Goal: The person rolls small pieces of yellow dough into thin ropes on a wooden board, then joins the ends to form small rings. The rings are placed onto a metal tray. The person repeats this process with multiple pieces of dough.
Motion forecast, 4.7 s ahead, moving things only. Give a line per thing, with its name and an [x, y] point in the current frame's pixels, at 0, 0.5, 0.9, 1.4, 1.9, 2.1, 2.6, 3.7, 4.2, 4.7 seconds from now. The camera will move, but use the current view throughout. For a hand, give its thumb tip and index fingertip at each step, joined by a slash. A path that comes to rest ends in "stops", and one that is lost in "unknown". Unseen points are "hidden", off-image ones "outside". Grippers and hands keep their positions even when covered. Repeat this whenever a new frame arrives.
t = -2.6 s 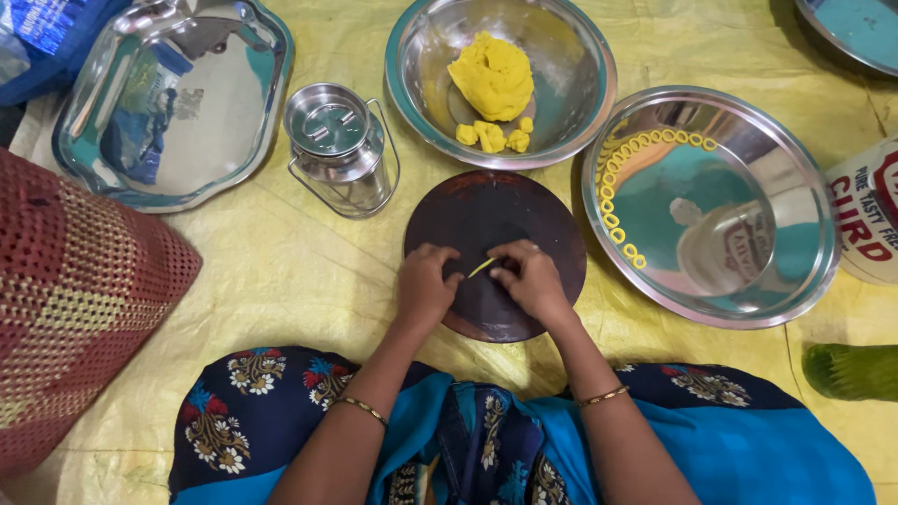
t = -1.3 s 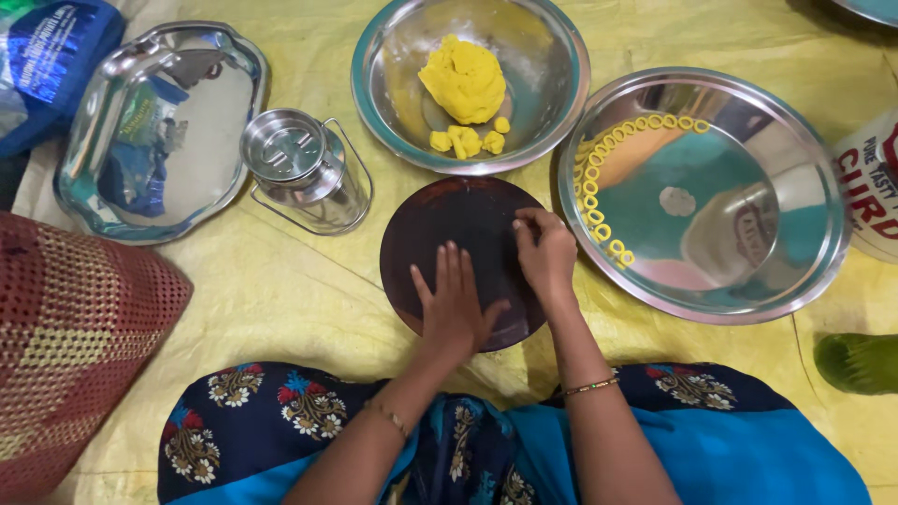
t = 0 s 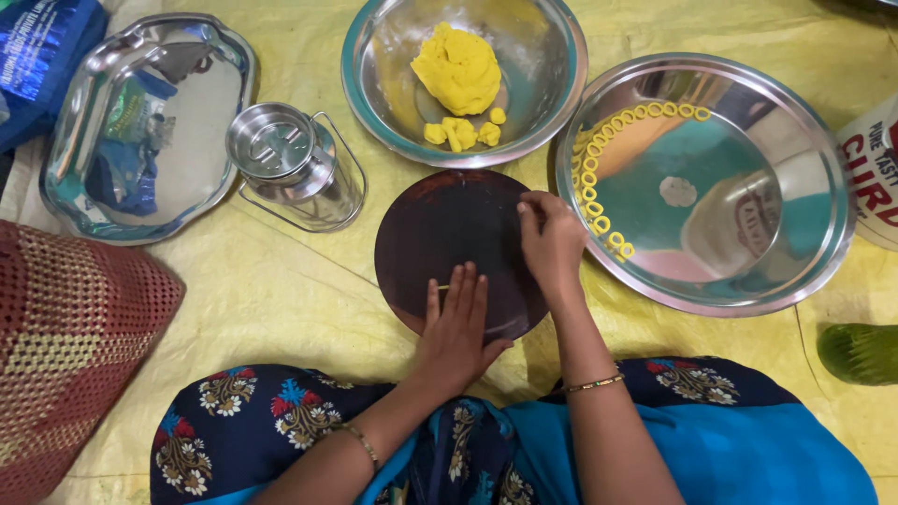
left hand: [510, 345]/[478, 276] [494, 234]/[462, 186] [510, 318]/[491, 258] [506, 291]/[483, 234] [508, 286]/[492, 226] [482, 278]/[452, 215] [406, 291]/[401, 274] [442, 292]/[454, 270] [437, 304]/[453, 279] [428, 299]/[434, 282]
right hand: [523, 206]/[528, 199] [521, 206]/[527, 197] [518, 209]/[530, 188] [518, 208]/[530, 188] [516, 209]/[527, 191] [514, 215]/[521, 200] [461, 282]/[460, 269] [457, 302]/[451, 297] [481, 278]/[467, 275] [472, 291]/[465, 272]

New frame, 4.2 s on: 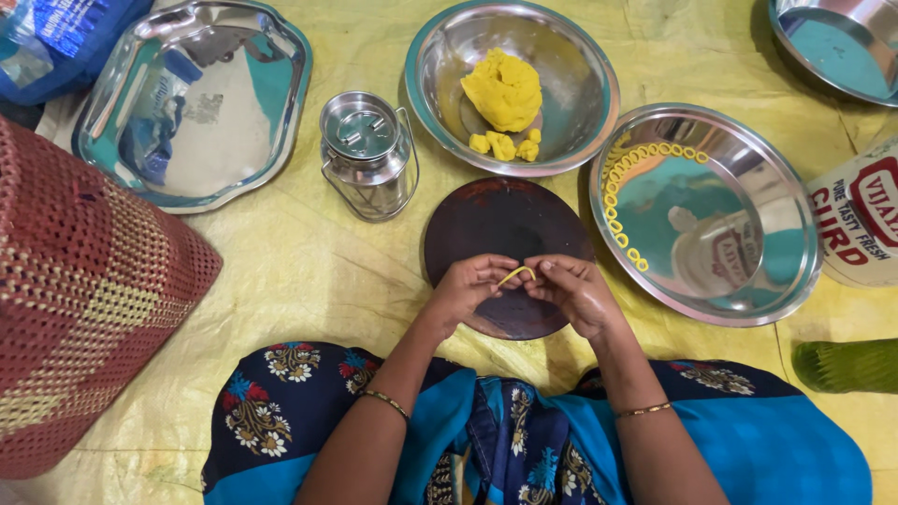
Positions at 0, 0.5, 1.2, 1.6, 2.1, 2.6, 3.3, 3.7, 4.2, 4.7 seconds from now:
left hand: [501, 285]/[515, 265] [500, 277]/[506, 263] [498, 266]/[503, 260] [495, 265]/[494, 258] [495, 263]/[499, 256] [497, 265]/[501, 262] [503, 274]/[504, 267] [500, 270]/[502, 267] stops
right hand: [546, 264]/[530, 261] [535, 275]/[528, 259] [527, 267]/[521, 261] [524, 268]/[519, 260] [515, 273]/[513, 264] [513, 277]/[515, 268] [516, 272]/[512, 263] [516, 272]/[510, 257] [515, 273]/[507, 260] [509, 273]/[512, 266]

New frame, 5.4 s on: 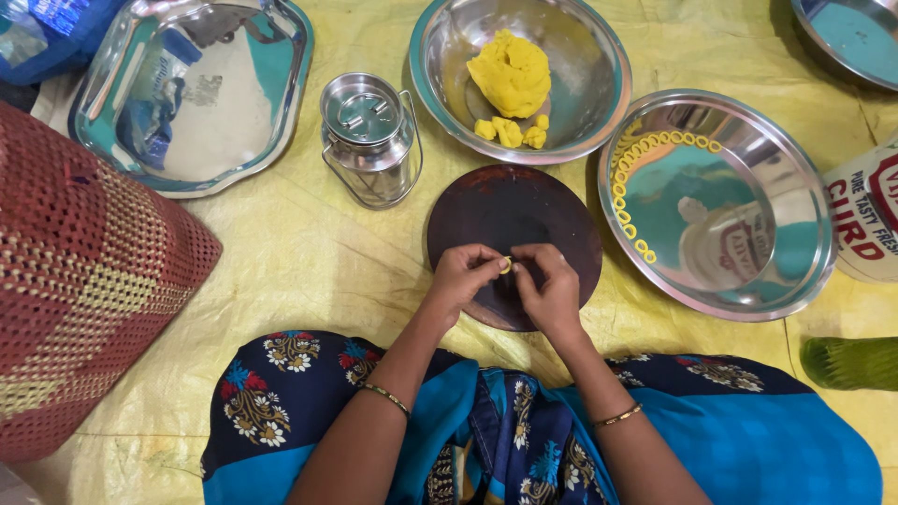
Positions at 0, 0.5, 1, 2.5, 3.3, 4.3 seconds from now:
small piece of yellow dough: [505, 265] [496, 255] [484, 257] [484, 341] hidden [514, 280]
left hand: [505, 263]/[505, 262] [495, 252]/[496, 254] [482, 248]/[485, 256] [499, 311]/[497, 308] [518, 430]/[516, 422] [506, 284]/[508, 282]
right hand: [519, 265]/[518, 252] [523, 264]/[520, 240] [525, 270]/[518, 259] [556, 290]/[544, 288] [487, 347]/[483, 344] [523, 284]/[520, 279]

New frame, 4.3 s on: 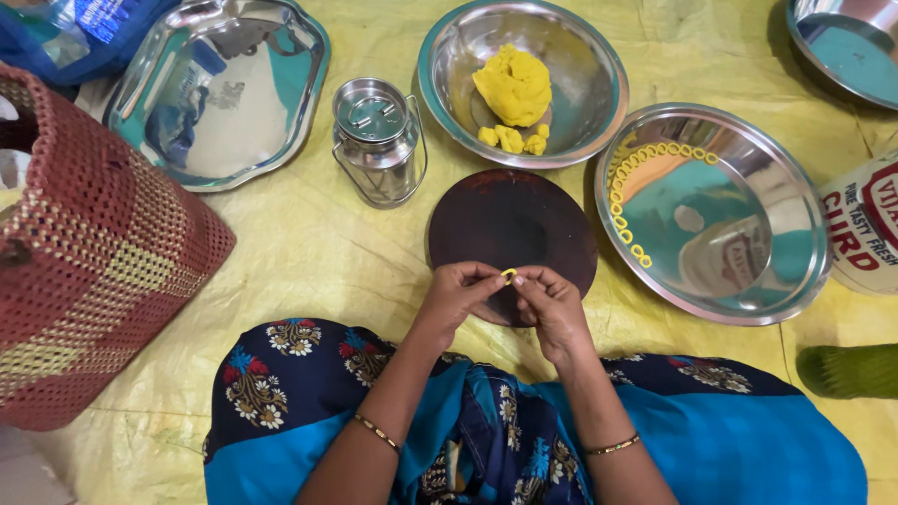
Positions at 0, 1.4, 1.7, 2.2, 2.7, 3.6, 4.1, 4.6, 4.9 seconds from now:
small piece of yellow dough: [509, 276] [490, 249] [488, 246] [508, 250] [505, 256] [510, 253] [640, 207] [667, 266] [657, 265]
left hand: [501, 279]/[503, 278] [482, 247]/[487, 253] [485, 245]/[487, 256] [503, 249]/[493, 249] [501, 263]/[497, 258] [499, 261]/[500, 263] [499, 262]/[500, 258] [494, 267]/[495, 266] [495, 268]/[497, 269]
right hand: [518, 280]/[515, 276] [515, 263]/[508, 260] [508, 260]/[501, 256] [525, 258]/[510, 251] [521, 264]/[518, 246] [507, 268]/[503, 260] [643, 219]/[641, 213] [665, 275]/[666, 269] [655, 275]/[657, 269]

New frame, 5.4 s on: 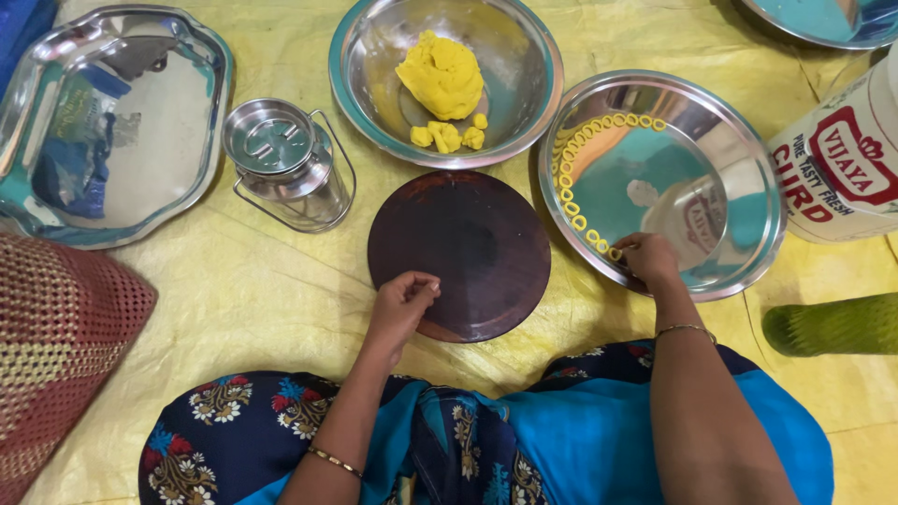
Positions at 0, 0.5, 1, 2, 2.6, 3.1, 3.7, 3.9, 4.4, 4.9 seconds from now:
round steel can lid: [268, 137] [268, 137] [268, 137] [270, 112] [389, 220] [410, 227] [255, 139] [274, 139] stops
left hand: [437, 286]/[441, 284] [433, 286]/[437, 282] [413, 270]/[418, 269] [274, 142]/[278, 139] [346, 242]/[355, 236] [373, 248]/[379, 241] [262, 177]/[264, 163] [274, 174]/[282, 165] [326, 216]/[373, 187] [298, 248]/[394, 207]
right hand: [628, 252]/[617, 248] [630, 222]/[625, 218] [437, 293]/[437, 270] [433, 291]/[433, 273] [390, 324]/[416, 235] [406, 290]/[441, 213] [533, 226]/[446, 219] [527, 226]/[443, 222] [392, 306]/[384, 255] [374, 338]/[394, 253]

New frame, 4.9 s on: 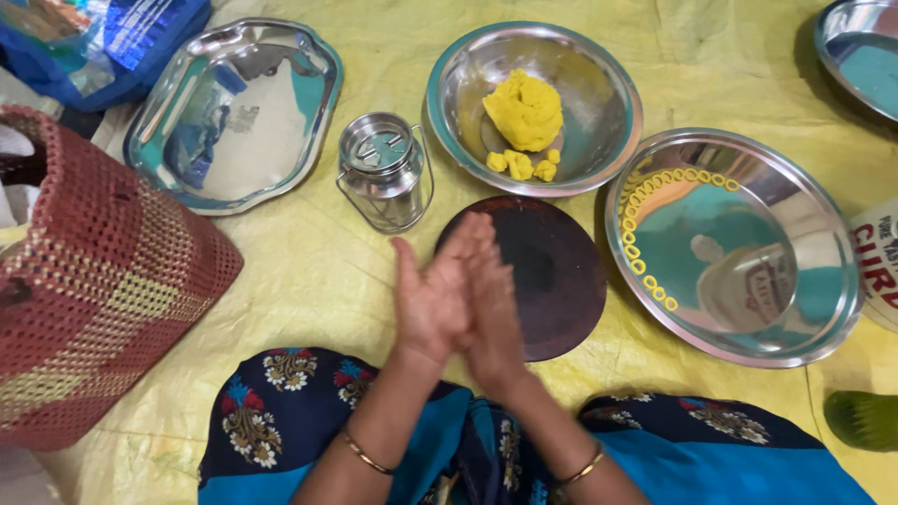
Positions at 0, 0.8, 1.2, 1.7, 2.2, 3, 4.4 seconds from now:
left hand: [391, 240]/[475, 217] [451, 275]/[507, 255] [412, 256]/[461, 235] [508, 272]/[499, 251] [501, 267]/[496, 254] [419, 255]/[427, 248] [469, 268]/[466, 264]
right hand: [448, 328]/[472, 257] [453, 323]/[454, 271] [429, 360]/[444, 306] [518, 178]/[535, 167] [511, 180]/[537, 178] [510, 321]/[519, 311] [491, 276]/[519, 231]

